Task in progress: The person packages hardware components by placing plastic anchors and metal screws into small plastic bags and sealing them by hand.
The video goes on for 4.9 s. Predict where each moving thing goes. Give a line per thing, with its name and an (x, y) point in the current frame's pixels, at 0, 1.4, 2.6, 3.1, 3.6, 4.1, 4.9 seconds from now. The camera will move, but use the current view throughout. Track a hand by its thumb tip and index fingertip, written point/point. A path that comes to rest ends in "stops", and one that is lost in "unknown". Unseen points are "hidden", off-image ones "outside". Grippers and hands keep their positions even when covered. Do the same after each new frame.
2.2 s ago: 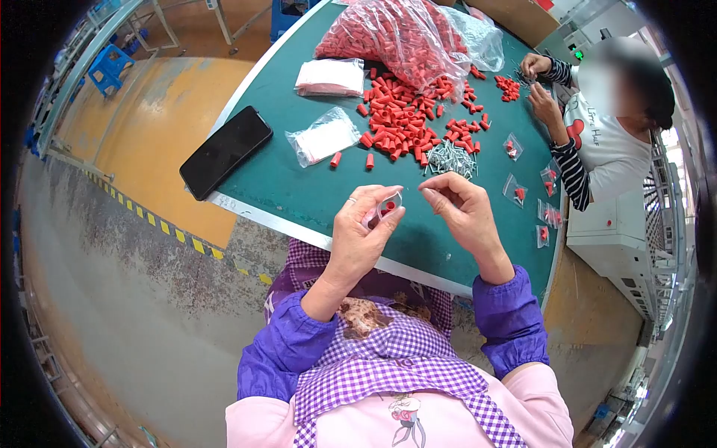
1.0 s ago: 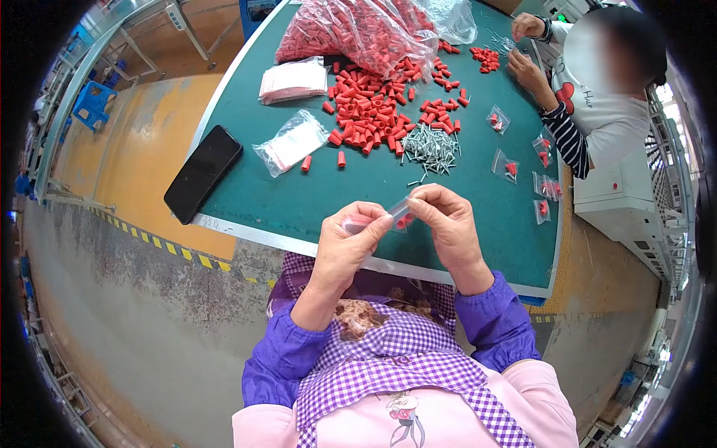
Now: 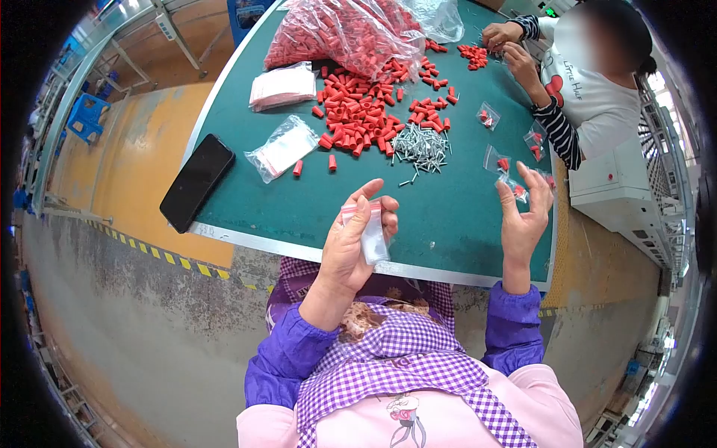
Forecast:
small clear zip bag: hidden (395, 233) (383, 220) (379, 213) (373, 221) (371, 222) (312, 220)
bunch of empty zip bags: (369, 230) (358, 234) (364, 230) (361, 223) (360, 226) (363, 226) (302, 226)
few silver screws: hidden hidden (432, 166) (413, 179) (383, 213) (373, 221) hidden
left hand: (360, 197)/(378, 184) (388, 216)/(388, 214) (397, 221)/(388, 209) (392, 215)/(383, 199) (388, 217)/(380, 216) (385, 219)/(373, 216) (330, 209)/(319, 213)
right hand: (503, 180)/(511, 174) (421, 192)/(422, 184) (428, 169)/(429, 166) (419, 180)/(418, 171) (404, 217)/(391, 206) (394, 224)/(380, 211) (313, 174)/(303, 156)

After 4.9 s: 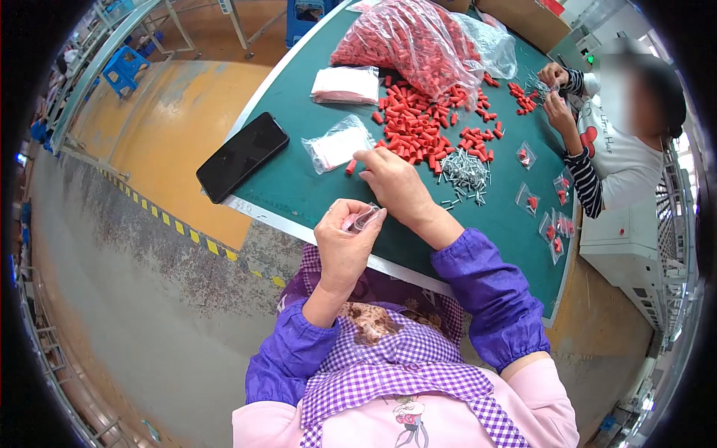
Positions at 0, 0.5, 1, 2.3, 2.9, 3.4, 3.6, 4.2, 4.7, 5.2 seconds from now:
small clear zip bag: (365, 218) (363, 208) (375, 213) (418, 221) (468, 227) (544, 216) stops
small clear zip bag: hidden hidden hidden hidden hidden (420, 234) (423, 232) (440, 244) (442, 245) (431, 235)
bunch of empty zip bags: (350, 223) (348, 216) (364, 218) (389, 226) (405, 240) (416, 236) (414, 238) stops
red plastic anchor: (391, 169) (394, 169) (379, 212) hidden hidden hidden hidden hidden hidden hidden
red plastic anchor: (352, 166) (388, 168) (376, 213) hidden hidden hidden hidden hidden hidden hidden
left hand: (380, 212)/(369, 214) (374, 204)/(359, 207) (388, 212)/(377, 205) (422, 224)/(420, 221) (421, 212)/(427, 200) (415, 204)/(428, 191) (411, 204)/(425, 192) (437, 229)/(437, 232) (444, 238)/(439, 236) (440, 240)/(429, 236)
right hand: (366, 175)/(361, 156) (382, 175)/(380, 168) (387, 206)/(390, 198) (443, 213)/(441, 213) (491, 219)/(493, 215) (421, 233)/(419, 227) (428, 224)/(420, 226) (445, 239)/(440, 244) (484, 203)/(489, 202) (483, 208)/(484, 208)

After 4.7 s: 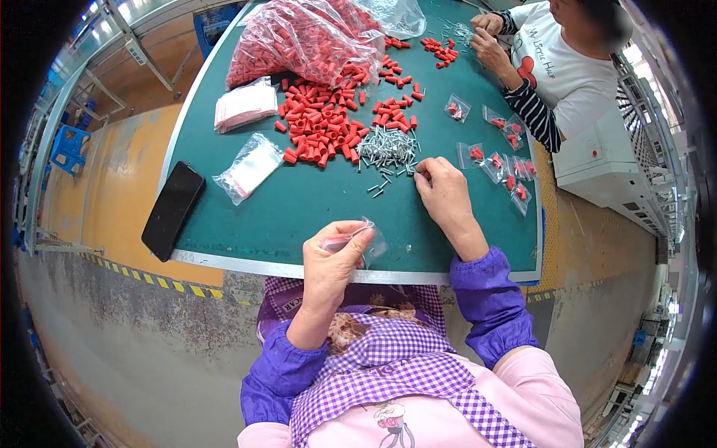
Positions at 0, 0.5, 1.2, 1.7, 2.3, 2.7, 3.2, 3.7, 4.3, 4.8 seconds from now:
small clear zip bag: (371, 239) (358, 231) (357, 224) (335, 215) (317, 214) (324, 218) (328, 223) (335, 219) (351, 220) (355, 220)
bunch of empty zip bags: (339, 243) (333, 244) (335, 239) (312, 232) (298, 231) (306, 233) (313, 235) (316, 234) (305, 239) (309, 241)
few silver screws: (412, 171) (406, 176) (355, 166) hidden hidden hidden hidden hidden hidden hidden
pair of red plastic anchors: hidden hidden (346, 156) (343, 154) (347, 179) (350, 199) (324, 223) (336, 226) (350, 230) (356, 225)
left hand: (370, 231)/(366, 229) (367, 234)/(353, 233) (362, 229)/(355, 218) (339, 218)/(332, 209) (322, 215)/(316, 209) (326, 219)/(316, 211) (332, 223)/(324, 208) (340, 227)/(330, 210) (329, 218)/(330, 216) (336, 224)/(336, 219)
right hand: (417, 175)/(422, 172) (410, 183)/(414, 183) (360, 163)/(361, 158) (349, 155)/(345, 152) (341, 212)/(333, 199) (350, 208)/(347, 194) (332, 222)/(325, 212) (334, 247)/(333, 233) (360, 219)/(356, 213) (363, 215)/(361, 214)

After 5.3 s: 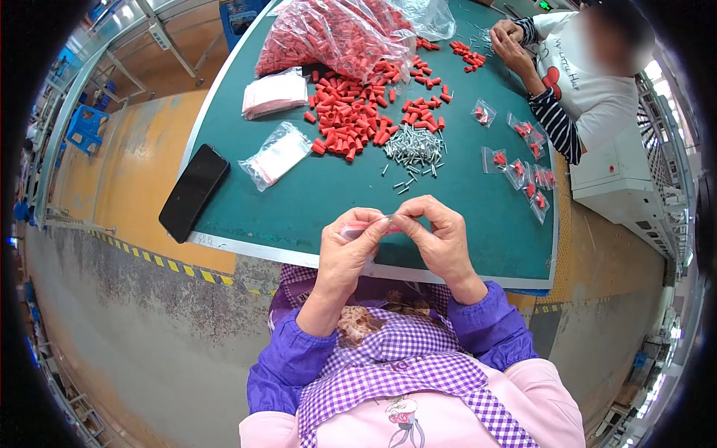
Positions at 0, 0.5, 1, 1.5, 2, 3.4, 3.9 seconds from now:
small clear zip bag: (391, 223) (496, 165) stops
small clear zip bag: hidden hidden (385, 214) (386, 235) (381, 238) (369, 226) (355, 217)
bunch of empty zip bags: (355, 234) (367, 232) (361, 241) (352, 239) (347, 240) (350, 233) (334, 230)
pair of red plastic anchors: (444, 190) (499, 163) stops
few silver screws: hidden hidden (403, 185) (403, 185) (399, 184) (369, 225) (355, 218)
left hand: (383, 223)/(384, 216) (353, 201)/(364, 183) (346, 206)/(362, 192) (379, 222)/(381, 221) (376, 222)/(376, 218) (381, 227)/(371, 219) (367, 220)/(355, 211)
right hand: (397, 221)/(399, 219) (419, 203)/(417, 205) (394, 209)/(391, 214) (423, 190)/(425, 184) (414, 189)/(411, 182) (383, 228)/(382, 216) (340, 162)/(342, 144)

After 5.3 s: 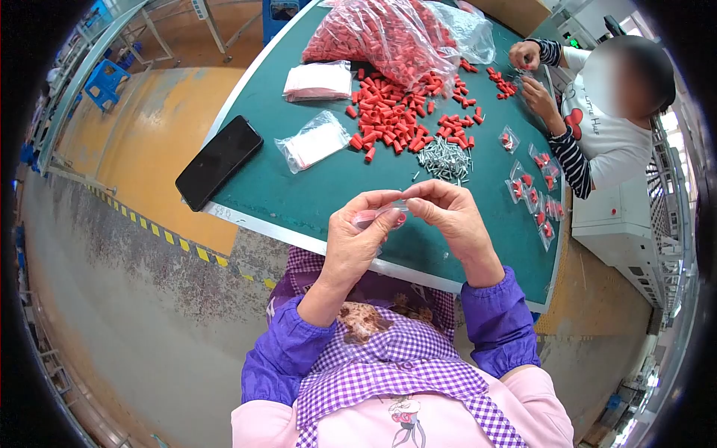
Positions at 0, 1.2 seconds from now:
small clear zip bag: (393, 214) (443, 220)
pair of red plastic anchors: (399, 220) (450, 223)
right hand: (411, 201)/(407, 199) (458, 213)/(461, 215)

